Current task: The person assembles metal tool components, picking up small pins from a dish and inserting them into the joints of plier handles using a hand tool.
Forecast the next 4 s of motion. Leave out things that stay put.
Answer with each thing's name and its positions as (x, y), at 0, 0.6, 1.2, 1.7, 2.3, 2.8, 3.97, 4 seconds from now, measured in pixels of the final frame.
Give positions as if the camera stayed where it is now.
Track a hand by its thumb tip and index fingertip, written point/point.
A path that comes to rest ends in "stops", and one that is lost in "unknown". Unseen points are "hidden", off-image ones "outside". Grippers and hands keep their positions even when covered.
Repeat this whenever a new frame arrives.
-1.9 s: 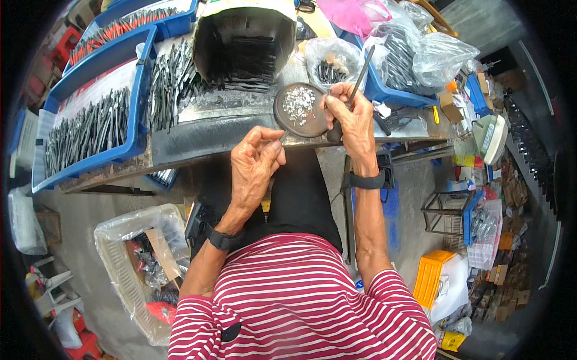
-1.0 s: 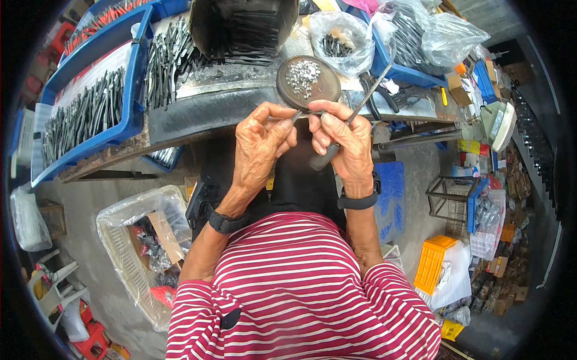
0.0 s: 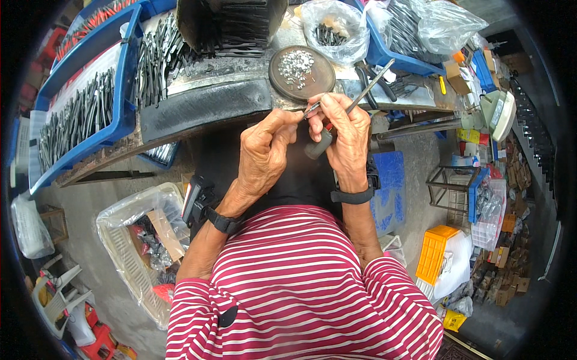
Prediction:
long metal hand tool with dark handle: (351, 108) (348, 109) (347, 113) (347, 109) (371, 88) (406, 64) (392, 74) (386, 76)
thin black handle strip: (298, 117) (298, 120) (299, 126) (298, 117) (289, 85) (297, 94) stops
small dark metal end piece: (313, 107) (310, 110) (308, 118) (306, 109) (292, 75) (307, 87) (304, 81) (304, 81)
left hand: (293, 126)/(301, 116) (293, 125)/(301, 117) (297, 128)/(300, 122) (297, 117)/(300, 110) (286, 89)/(284, 84) (295, 95)/(294, 92) (296, 92)/(298, 88) (296, 93)/(297, 88)
right hand: (330, 98)/(313, 100) (323, 100)/(310, 104) (320, 103)/(311, 109) (317, 96)/(312, 101) (361, 82)/(358, 71) (377, 51)/(373, 41) (363, 69)/(361, 65) (360, 73)/(357, 68)

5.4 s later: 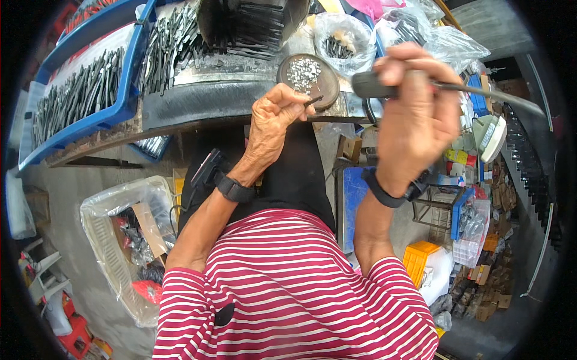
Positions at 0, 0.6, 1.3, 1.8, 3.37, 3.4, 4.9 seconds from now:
long metal hand tool with dark handle: (439, 85) (374, 108) (332, 107) (307, 106) (336, 129) (336, 129) (336, 110)
thin black handle strip: (306, 104) (307, 102) (292, 110) (282, 112) (293, 115) (294, 115) (289, 105)
small dark metal end piece: (316, 99) (315, 92) (298, 99) (287, 103) (300, 107) (300, 107) (298, 94)
left hand: (304, 104)/(305, 102) (306, 104)/(306, 98) (289, 114)/(291, 107) (280, 115)/(281, 109) (288, 119)/(293, 111) (288, 119)/(293, 112) (280, 112)/(286, 108)
right hand: (419, 72)/(420, 62) (356, 106)/(354, 97) (321, 107)/(325, 95) (305, 110)/(313, 93) (299, 117)/(308, 108) (299, 118)/(308, 109) (295, 107)/(306, 89)

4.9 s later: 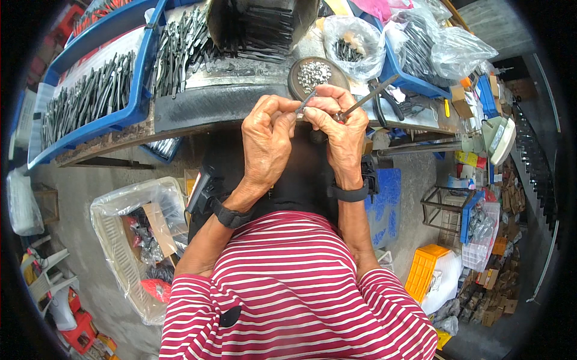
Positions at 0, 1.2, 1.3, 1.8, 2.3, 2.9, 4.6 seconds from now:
long metal hand tool with dark handle: (347, 112) (346, 110) (348, 107) (351, 107) (343, 109) (324, 103) (461, 269)
thin black handle strip: (301, 107) (308, 92) (310, 92) (315, 93) (308, 100) (300, 101) hidden
small dark metal end piece: (309, 96) (314, 84) (316, 83) (320, 86) hidden hidden hidden
left hand: (292, 114)/(298, 110) (301, 96)/(307, 90) (305, 96)/(309, 89) (310, 98)/(313, 91) (307, 101)/(308, 94) (299, 104)/(304, 97) unknown
right hand: (307, 109)/(317, 92) (317, 95)/(320, 89) (319, 91)/(321, 87) (326, 93)/(322, 89) (316, 99)/(316, 103) (310, 91)/(307, 107) (426, 295)/(429, 266)

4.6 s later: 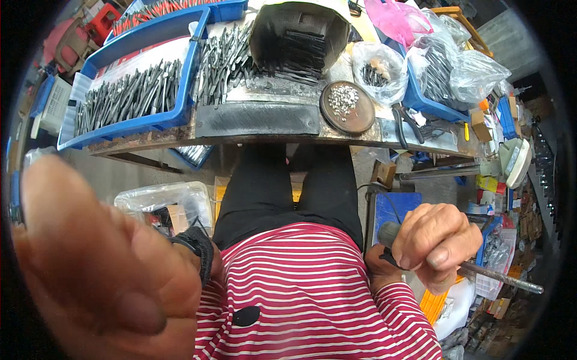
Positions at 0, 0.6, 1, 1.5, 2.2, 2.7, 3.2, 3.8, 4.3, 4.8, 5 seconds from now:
long metal hand tool with dark handle: (460, 265) (460, 245) (474, 228) (443, 270) (491, 303) (474, 300) (501, 245) (468, 262) (413, 280) (462, 267) (484, 271)
right hand: (429, 290)/(430, 259) (443, 264)/(439, 237) (490, 271)/(494, 281) (381, 248)/(369, 243) (486, 329)/(486, 327) (483, 329)/(483, 324) (538, 254)/(532, 255) (304, 265)/(315, 250) (353, 297)/(358, 282) (419, 273)/(443, 300) (458, 304)/(484, 313)

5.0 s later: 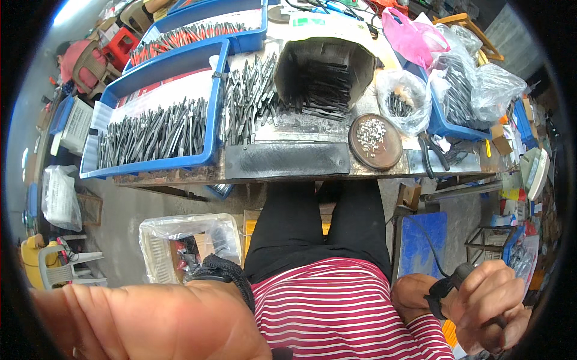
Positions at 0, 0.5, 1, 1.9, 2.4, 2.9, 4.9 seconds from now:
long metal hand tool with dark handle: (494, 317) hidden (503, 265) hidden hidden hidden (381, 142)
thin black handle strip: hidden hidden hidden (150, 291) (137, 309) hidden hidden

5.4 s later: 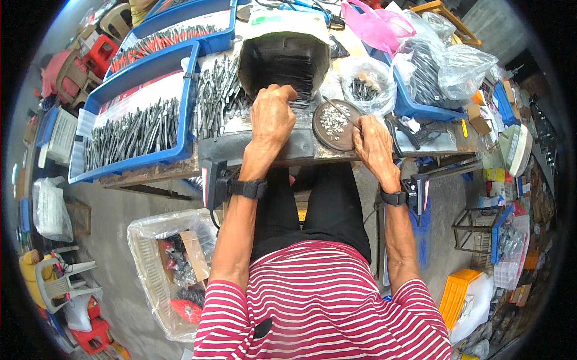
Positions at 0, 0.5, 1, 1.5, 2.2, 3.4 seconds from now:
long metal hand tool with dark handle: (352, 123) (357, 122) (344, 124) (344, 126) (343, 124) (365, 118)
thin black handle strip: hidden hidden hidden (300, 113) (285, 113) (285, 113)
left hand: (284, 100)/(291, 95) (282, 109)/(293, 99) (286, 110)/(293, 102) (287, 113)/(294, 107) (261, 311)/(274, 328) (318, 280)/(320, 279)
right hand: (357, 132)/(360, 125) (359, 131)/(360, 128) (349, 134)/(350, 128) (348, 132)/(350, 129) (346, 129)/(350, 124) (362, 128)/(366, 128)

